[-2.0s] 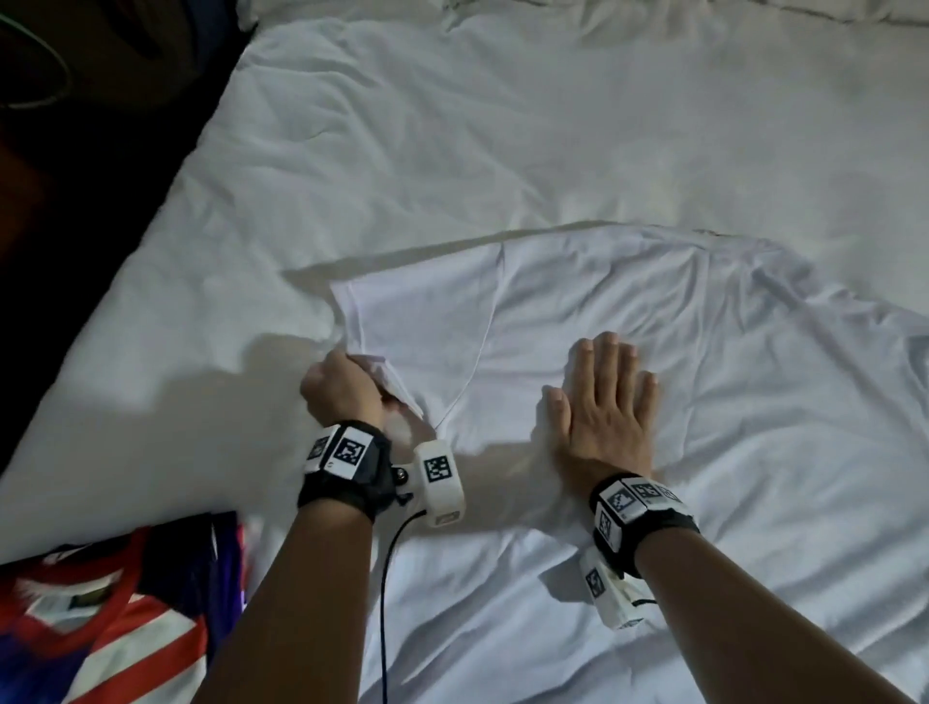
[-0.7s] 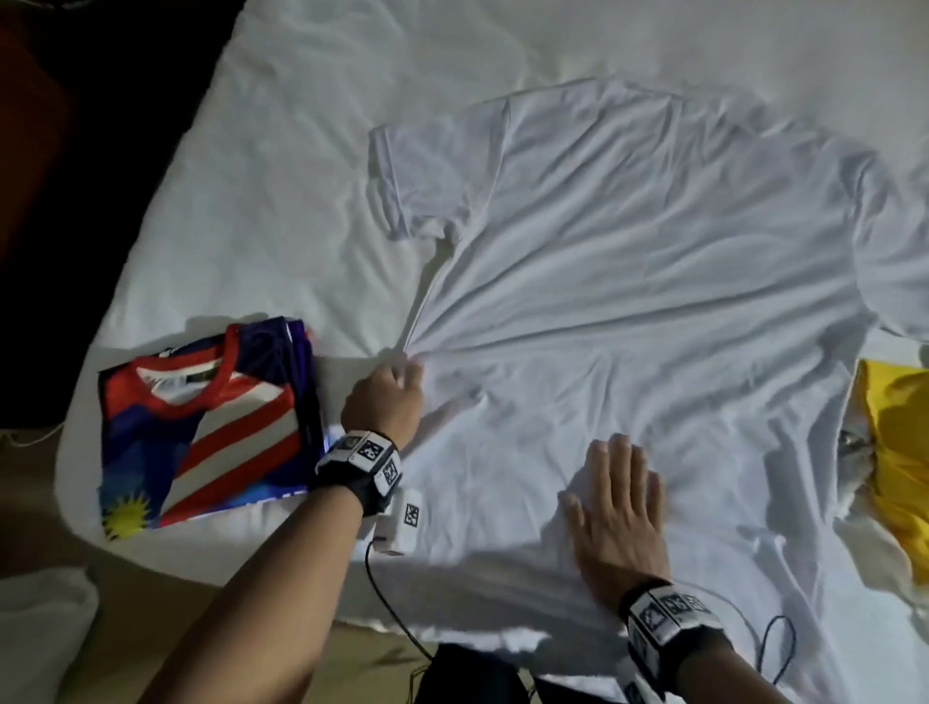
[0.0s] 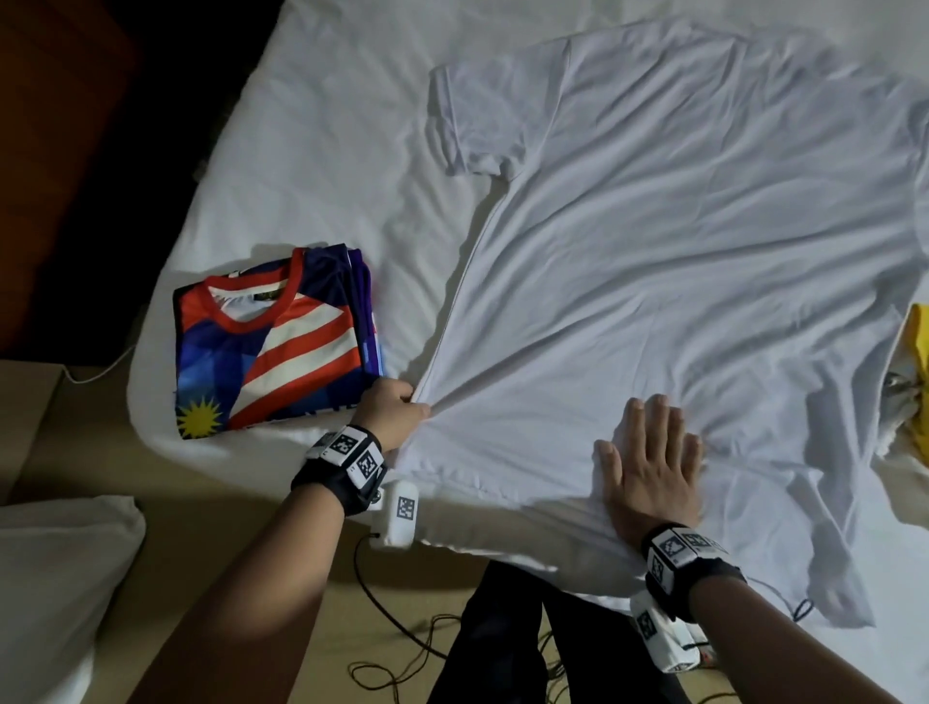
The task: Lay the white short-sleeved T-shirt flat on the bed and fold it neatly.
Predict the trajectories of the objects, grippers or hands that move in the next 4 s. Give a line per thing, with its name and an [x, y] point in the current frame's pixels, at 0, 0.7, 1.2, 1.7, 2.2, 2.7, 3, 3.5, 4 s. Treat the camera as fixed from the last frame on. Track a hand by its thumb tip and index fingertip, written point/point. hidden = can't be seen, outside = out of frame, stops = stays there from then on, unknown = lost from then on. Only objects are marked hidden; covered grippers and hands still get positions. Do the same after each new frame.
white short-sleeved T-shirt: [675, 298] [665, 295] [669, 294] [664, 299] [677, 298] [674, 305] [683, 305] [687, 282] [681, 285]
left hand: [426, 411]/[411, 420] [416, 462]/[401, 470] [445, 364]/[435, 354] [546, 406]/[561, 360] [485, 375]/[463, 331] [541, 433]/[527, 377] [526, 379]/[501, 330] [517, 292]/[487, 254] [585, 219]/[565, 179]
right hand: [610, 445]/[640, 405] [610, 465]/[637, 424] [558, 448]/[573, 402] [564, 447]/[573, 394] [804, 472]/[857, 457] [709, 479]/[751, 443] [733, 443]/[804, 423] [775, 354]/[828, 334] [759, 260]/[804, 232]

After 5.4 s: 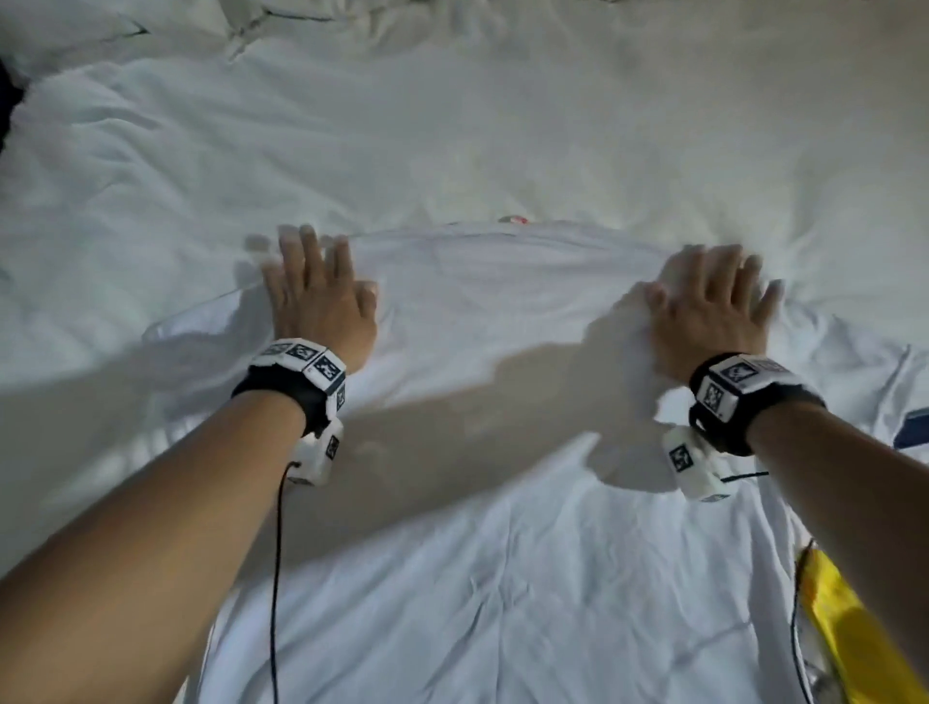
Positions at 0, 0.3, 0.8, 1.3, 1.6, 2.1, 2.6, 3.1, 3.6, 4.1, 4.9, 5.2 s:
white short-sleeved T-shirt: [508, 515] [513, 521] [503, 550] [494, 571] [487, 569] [520, 628] [519, 638] [522, 682] [503, 641] [503, 593] [496, 535] [507, 554]
left hand: [367, 285]/[341, 236] [479, 435]/[470, 375] [543, 501]/[531, 436] [539, 500]/[526, 439] [541, 499]/[530, 440] outside outside outside outside/[589, 694] [583, 544]/[566, 501] [671, 435]/[655, 377] [793, 500]/[749, 491]
right hand: [660, 288]/[700, 253] [525, 468]/[540, 409] [566, 569]/[575, 497] outside/[617, 681] outside outside outside outside outside [770, 653]/[762, 593] [825, 378]/[868, 337] [812, 347]/[817, 305]

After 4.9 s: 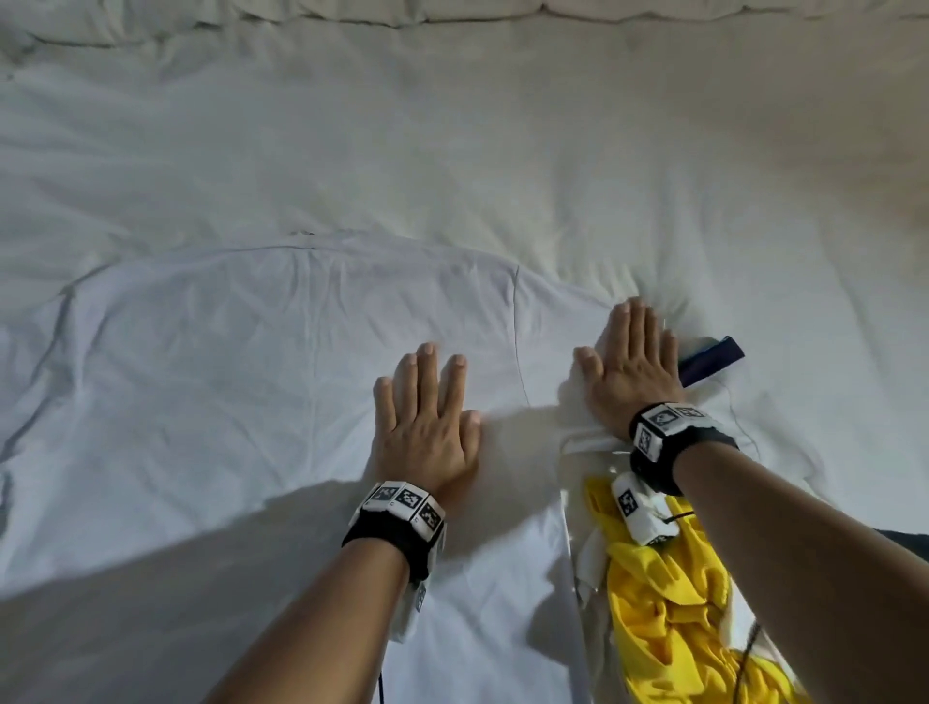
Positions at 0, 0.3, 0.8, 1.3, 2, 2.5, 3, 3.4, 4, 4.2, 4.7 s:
white short-sleeved T-shirt: [298, 537] [295, 553] [291, 566] [232, 581] [213, 601] [216, 658] [177, 688] [194, 660] [192, 662] [217, 623] [227, 606]
left hand: [468, 415]/[452, 364] [550, 456]/[521, 455] [541, 454]/[536, 466] [349, 471]/[363, 466] [295, 497]/[294, 496] outside outside outside outside outside/[359, 665] [345, 606]/[341, 540]
right hand: [587, 346]/[623, 307] [569, 320]/[574, 284] [530, 273]/[543, 285] [380, 266]/[390, 270] [350, 347]/[357, 327] outside outside outside outside outside/[390, 657] [400, 600]/[414, 528]

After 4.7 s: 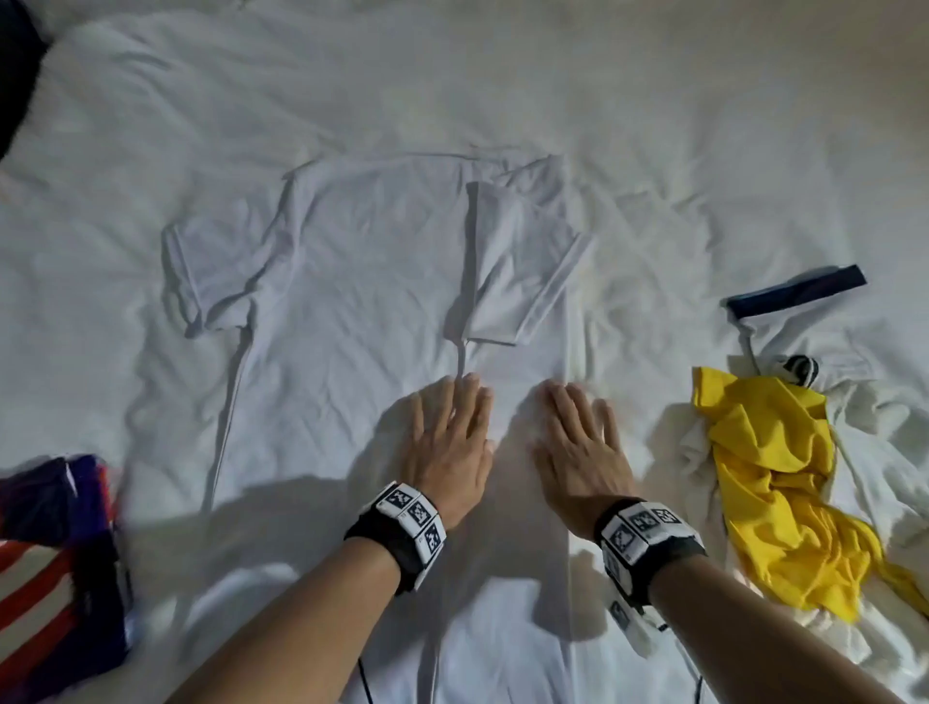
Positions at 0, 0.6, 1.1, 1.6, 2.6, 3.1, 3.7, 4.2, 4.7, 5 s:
white short-sleeved T-shirt: [399, 428] [395, 419] [402, 407] [399, 415] [400, 414] [400, 413] [408, 403] [396, 432] [385, 442] [388, 438]
left hand: [489, 444]/[484, 398] [510, 356]/[508, 336] [456, 360]/[463, 343] [434, 381]/[448, 361] [495, 333]/[460, 291] [492, 334]/[461, 295] [357, 412]/[346, 363] [389, 553]/[382, 496] [327, 625]/[294, 560] [311, 650]/[282, 587]
right hand: [538, 442]/[546, 396] [571, 235]/[581, 221] [579, 290]/[578, 301] [569, 342]/[568, 352] [521, 244]/[533, 199] [531, 256]/[550, 215] [419, 426]/[439, 376] [404, 513]/[413, 453] [382, 570]/[412, 507] [382, 570]/[412, 507]

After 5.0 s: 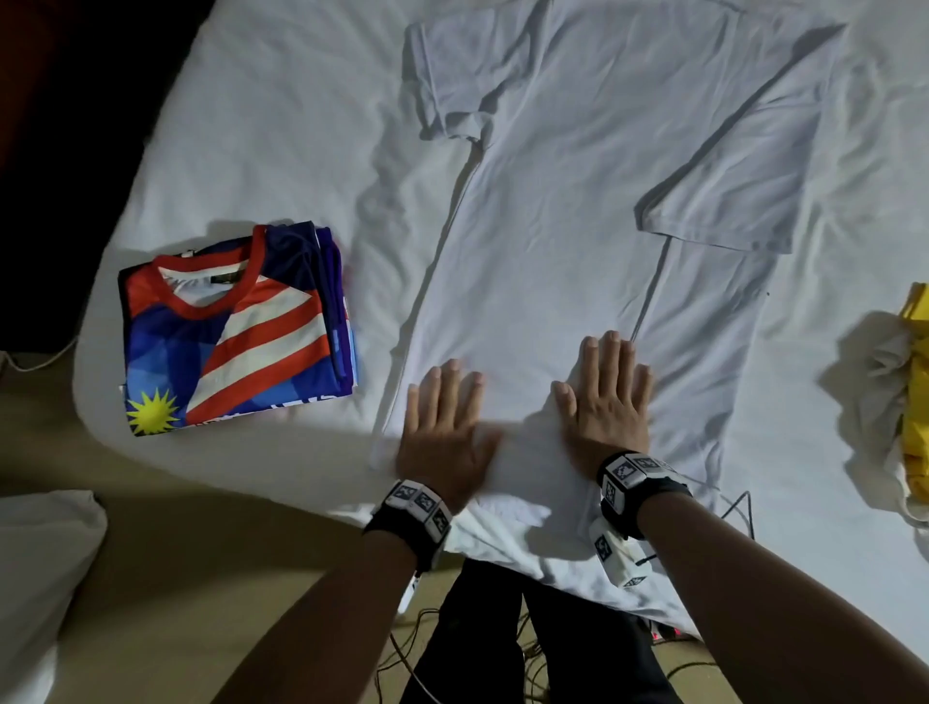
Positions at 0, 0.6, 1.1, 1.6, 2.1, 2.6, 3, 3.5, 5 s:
white short-sleeved T-shirt: [592, 276] [606, 280] [602, 238] [613, 229] [616, 237] [613, 219] [625, 225] [631, 232] [654, 286]
left hand: [494, 428]/[470, 379] [492, 214]/[476, 206] [426, 79]/[411, 98] [536, 86]/[540, 41] [552, 89]/[565, 45] [479, 103]/[472, 54] [483, 124]/[446, 112] [502, 165]/[485, 177] [567, 333]/[559, 326]
right hand: [565, 384]/[594, 343] [565, 269]/[585, 244] [541, 123]/[568, 88] [541, 129]/[568, 96] [541, 134]/[568, 99] [540, 136]/[568, 98] [543, 112]/[565, 89] [548, 2]/outside [603, 273]/[645, 241]

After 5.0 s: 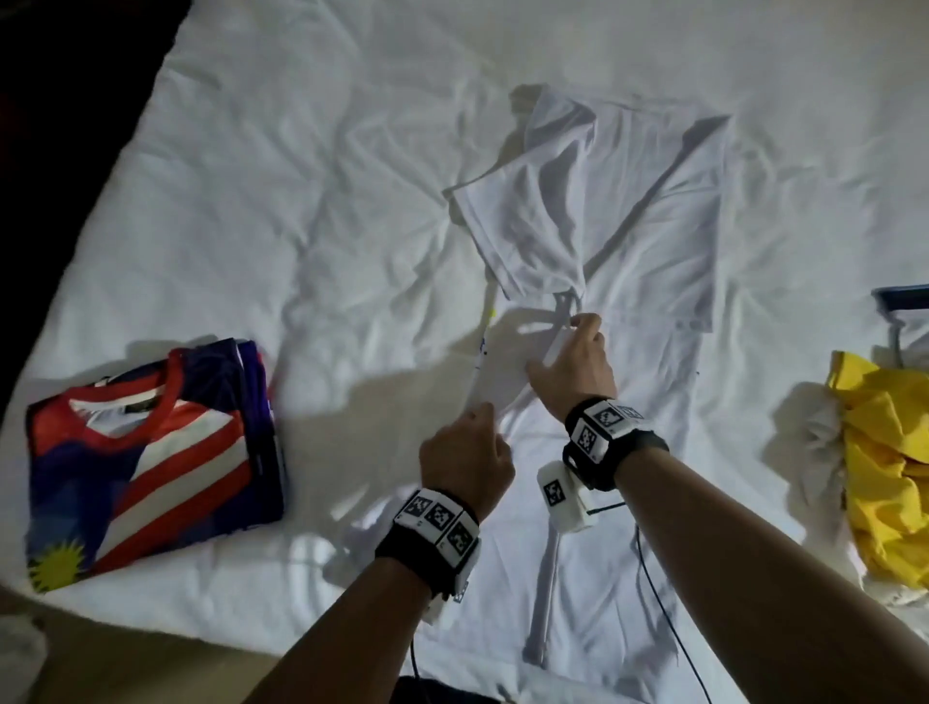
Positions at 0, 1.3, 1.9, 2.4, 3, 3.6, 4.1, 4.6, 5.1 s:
white short-sleeved T-shirt: [588, 370] [590, 373] [590, 364] [593, 354] [598, 359] [598, 344] [597, 345] [599, 347] [598, 338]
left hand: [501, 433]/[494, 424] [524, 525]/[520, 463] [493, 303]/[495, 296] [499, 196]/[486, 193] [540, 267]/[539, 277] [549, 219]/[527, 251] [525, 190]/[514, 207] [507, 222]/[501, 225] [558, 122]/[539, 127]
right hand: [534, 364]/[572, 329] [538, 427]/[556, 375] [556, 322]/[556, 291] [544, 283]/[537, 283] [640, 279]/[641, 285] [590, 297]/[624, 264] [558, 301]/[594, 270] stops

